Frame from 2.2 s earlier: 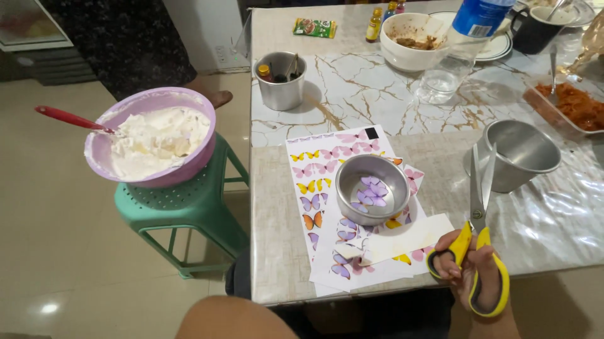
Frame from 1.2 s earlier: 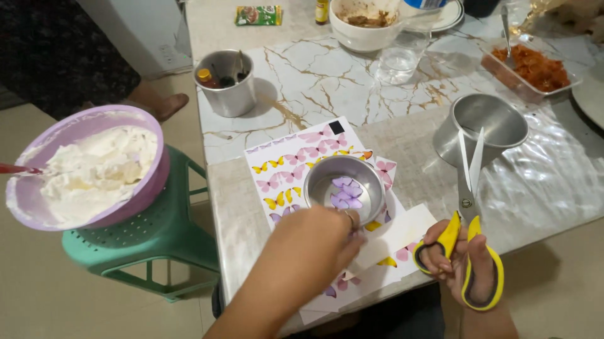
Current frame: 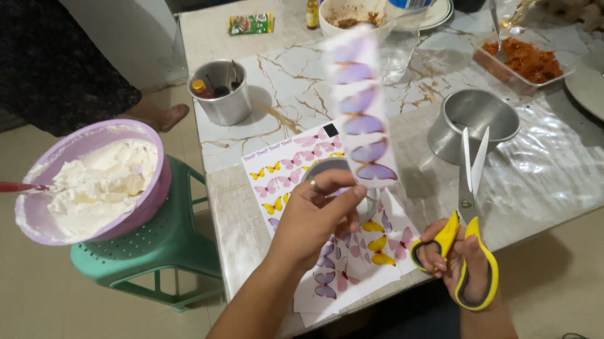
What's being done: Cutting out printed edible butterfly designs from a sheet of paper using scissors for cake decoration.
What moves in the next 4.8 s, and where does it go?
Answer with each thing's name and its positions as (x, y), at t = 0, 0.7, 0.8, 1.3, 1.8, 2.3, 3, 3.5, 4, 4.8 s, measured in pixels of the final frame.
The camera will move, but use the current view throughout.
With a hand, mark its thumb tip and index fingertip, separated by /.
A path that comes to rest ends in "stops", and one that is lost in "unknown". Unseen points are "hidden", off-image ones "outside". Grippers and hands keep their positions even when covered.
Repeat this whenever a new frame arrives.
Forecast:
yellow-handled scissors: (466, 207) (466, 204) (466, 206) (423, 237) (419, 249) (427, 245) (428, 250) (421, 246) (414, 240) (401, 227)
paper strip with three purple butterflies: (361, 122) (290, 162) (297, 164) (319, 159) (326, 174) (337, 175) (361, 184) (359, 183) (346, 188) (333, 201)
left hand: (361, 193)/(360, 190) (355, 183)/(339, 166) (359, 191)/(328, 144) (375, 205)/(370, 208) (384, 215)/(362, 195) (377, 223)/(360, 203) (402, 244)/(370, 233) (404, 241)/(377, 231) (382, 212)/(373, 216) (376, 211)/(372, 215)
right hand: (480, 238)/(428, 237) (478, 233)/(429, 235) (475, 236)/(429, 235) (444, 290)/(408, 259) (445, 306)/(400, 272) (463, 296)/(394, 267) (474, 300)/(401, 245) (453, 298)/(404, 258) (425, 239)/(389, 266) (435, 278)/(375, 248)

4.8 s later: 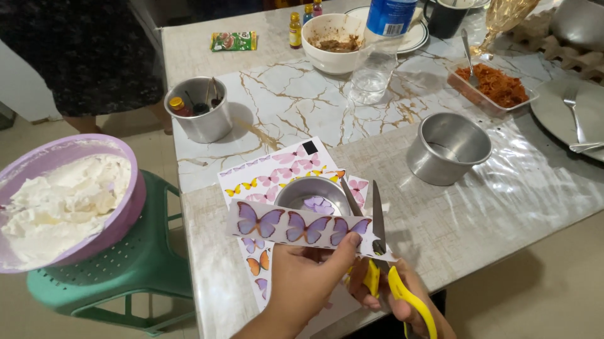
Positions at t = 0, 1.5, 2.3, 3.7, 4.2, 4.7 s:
paper strip with three purple butterflies: (310, 228) (325, 251) (328, 257) (327, 192) (329, 192) (332, 180)
left hand: (354, 239)/(350, 243) (367, 249)/(362, 257) (370, 255)/(367, 262) (354, 241)/(350, 249) (348, 240)/(354, 251) (339, 234)/(327, 252)
right hand: (413, 313)/(354, 274) (399, 312)/(367, 257) (400, 310)/(372, 243) (395, 316)/(363, 260) (394, 316)/(358, 270) (389, 317)/(359, 284)

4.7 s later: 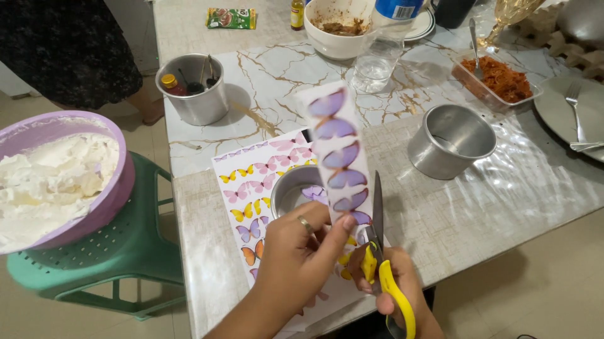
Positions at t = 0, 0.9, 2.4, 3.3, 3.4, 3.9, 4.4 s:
yellow-handled scissors: (377, 250) (374, 253) (379, 252) (378, 255) (379, 256) (379, 256) (378, 264)
paper strip with three purple butterflies: (342, 168) (357, 173) (366, 180) (364, 186) (366, 188) (366, 190) (372, 199)
left hand: (347, 224)/(333, 242) (346, 225)/(347, 227) (344, 232)/(342, 240) (346, 235)/(346, 244) (348, 237)/(349, 248) (347, 239)/(348, 250) (346, 243)/(344, 265)
right hand: (394, 310)/(360, 275) (389, 299)/(348, 257) (407, 309)/(362, 275) (409, 307)/(368, 280) (411, 309)/(367, 280) (408, 311)/(366, 278) (425, 312)/(359, 281)

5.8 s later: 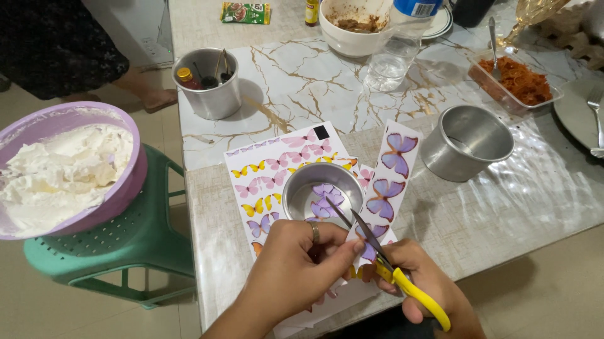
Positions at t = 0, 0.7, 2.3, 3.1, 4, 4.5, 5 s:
yellow-handled scissors: (385, 263) (387, 269) (386, 277) (387, 279) (390, 270) hidden hidden
paper strip with three purple butterflies: (383, 199) (379, 202) (343, 218) (347, 214) (345, 217) (346, 231) (345, 237)
left hand: (358, 244)/(357, 261) (361, 247)/(349, 255) (368, 261)/(360, 280) (365, 261)/(343, 283) (375, 255)/(374, 272) (384, 256)/(385, 260) (386, 260)/(387, 262)
right hand: (425, 316)/(388, 281) (423, 330)/(369, 278) (387, 313)/(367, 300) (393, 252)/(369, 265) (411, 273)/(370, 264) unknown

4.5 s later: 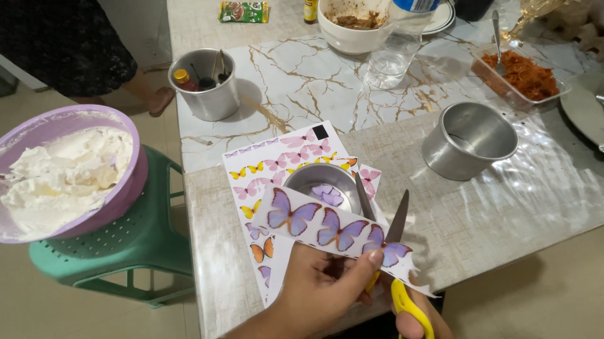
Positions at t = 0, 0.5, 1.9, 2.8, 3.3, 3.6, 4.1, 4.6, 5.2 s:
yellow-handled scissors: hidden hidden (381, 268) (387, 263) (384, 261) (383, 256) (383, 255) (382, 253) (374, 253)
paper strip with three purple butterflies: (339, 233) (339, 239) (336, 223) (356, 234) (351, 229) (357, 209) (362, 215) (359, 212) (348, 207)
left hand: (377, 258)/(378, 262) (379, 261)/(380, 263) (360, 257)/(349, 269) (370, 259)/(361, 276) (361, 252)/(358, 262) (356, 241)/(351, 250) (356, 239)/(354, 241) (353, 237)/(347, 249) (339, 233)/(337, 240)

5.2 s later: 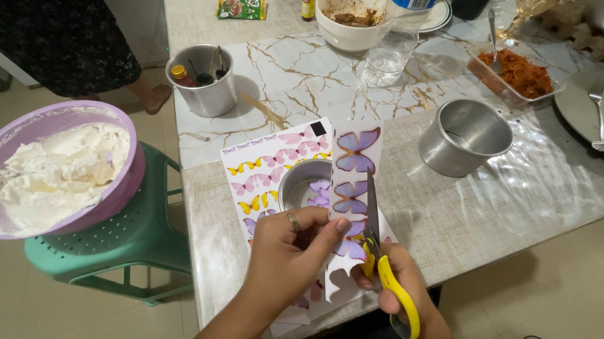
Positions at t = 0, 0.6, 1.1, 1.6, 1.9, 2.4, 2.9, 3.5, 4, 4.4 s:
yellow-handled scissors: (375, 248) (366, 246) (394, 226) (381, 238) (373, 240) (372, 246) (375, 248) (364, 253) stops
paper strip with three purple butterflies: (351, 200) (339, 195) (383, 186) (369, 187) (363, 191) (381, 204) (381, 206) (377, 221) (371, 219) (371, 215)
left hand: (342, 225)/(339, 232) (326, 219)/(322, 229) (332, 218)/(339, 210) (370, 253)/(354, 215) (365, 230)/(356, 221) (356, 223)/(357, 223) (360, 225)/(359, 232) (344, 227)/(329, 236) (343, 230)/(329, 243) (346, 233)/(322, 249)
right hand: (378, 247)/(364, 260) (364, 260)/(352, 265) (412, 252)/(368, 251) (392, 293)/(364, 250) (388, 262)/(362, 252) (391, 306)/(360, 246) (393, 305)/(360, 251) (393, 310)/(348, 271) (391, 309)/(360, 282) (391, 302)/(356, 275)

